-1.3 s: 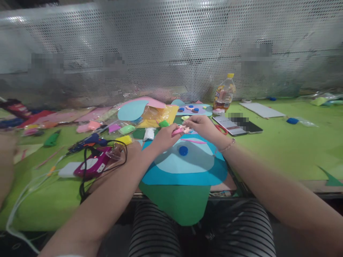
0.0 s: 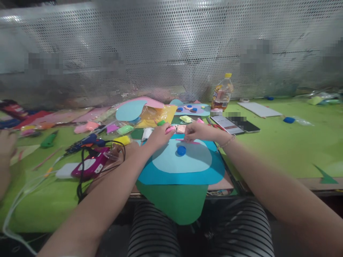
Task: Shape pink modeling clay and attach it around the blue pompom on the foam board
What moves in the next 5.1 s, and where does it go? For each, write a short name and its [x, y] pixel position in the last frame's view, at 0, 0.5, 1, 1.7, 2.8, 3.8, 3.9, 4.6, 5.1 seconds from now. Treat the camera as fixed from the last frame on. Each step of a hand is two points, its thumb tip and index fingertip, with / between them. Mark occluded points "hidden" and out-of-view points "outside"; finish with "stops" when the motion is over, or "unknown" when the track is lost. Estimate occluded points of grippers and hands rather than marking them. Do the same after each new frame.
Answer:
left hand: [175, 130]/[172, 133] [177, 132]/[173, 134] [180, 135]/[178, 136] [182, 133]/[180, 133] stops
right hand: [185, 140]/[188, 140] [183, 131]/[184, 131] [181, 128]/[182, 128] [180, 127]/[181, 127] [181, 123]/[181, 126] [181, 124]/[180, 126] [182, 125]/[180, 126] [183, 127]/[178, 128] [187, 127]/[178, 128]

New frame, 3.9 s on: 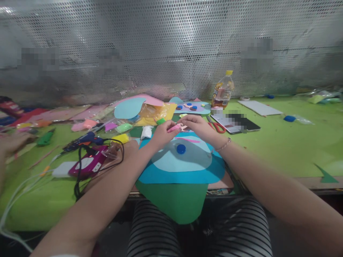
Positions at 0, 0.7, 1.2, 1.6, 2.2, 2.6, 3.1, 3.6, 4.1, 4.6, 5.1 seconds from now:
left hand: [181, 129]/[177, 130] [181, 129]/[178, 130] [183, 130]/[178, 131] [183, 129]/[176, 129] [171, 116]/[176, 125] [173, 118]/[176, 127] [174, 118]/[175, 129] [175, 119]/[176, 132] [176, 121]/[175, 134] [178, 121]/[179, 130] [174, 119]/[179, 126]

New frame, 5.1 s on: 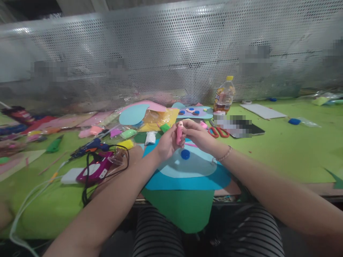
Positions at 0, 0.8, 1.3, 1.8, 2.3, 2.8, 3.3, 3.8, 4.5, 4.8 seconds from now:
left hand: [178, 124]/[183, 132] [187, 130]/[188, 134] [188, 134]/[184, 130] [183, 125]/[184, 131] [179, 124]/[179, 136] [181, 125]/[184, 136] [180, 125]/[187, 133] [180, 126]/[184, 133] [178, 125]/[183, 136] [177, 123]/[184, 135]

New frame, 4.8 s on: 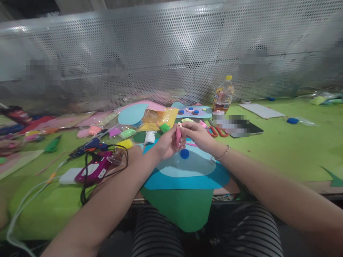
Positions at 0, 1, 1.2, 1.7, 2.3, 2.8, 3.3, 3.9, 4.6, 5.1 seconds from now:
left hand: [176, 122]/[183, 135] [181, 129]/[183, 135] [182, 129]/[183, 135] [179, 125]/[183, 134] [179, 124]/[182, 137] [180, 125]/[182, 137] [178, 125]/[184, 135] [180, 126]/[184, 131] [171, 119]/[179, 133] [176, 121]/[181, 135]

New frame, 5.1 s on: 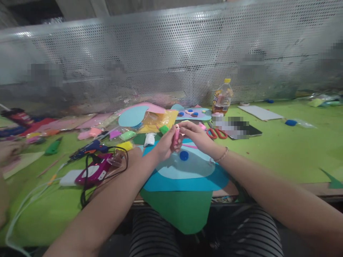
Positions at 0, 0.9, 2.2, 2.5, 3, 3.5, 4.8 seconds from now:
left hand: [176, 124]/[181, 137] [177, 124]/[181, 135] [178, 126]/[182, 137] [178, 126]/[181, 138] [178, 126]/[181, 137] [180, 135]/[177, 135] [183, 138]/[179, 139]
right hand: [180, 129]/[176, 128] [180, 129]/[177, 128] [180, 128]/[179, 129] [180, 128]/[179, 129] [181, 128]/[179, 130] [183, 130]/[181, 130] [181, 141]/[180, 136]

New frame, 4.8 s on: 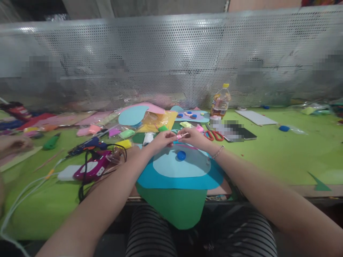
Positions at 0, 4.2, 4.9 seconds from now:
right hand: [179, 141]/[178, 137] [179, 139]/[178, 137] [181, 135]/[181, 130]

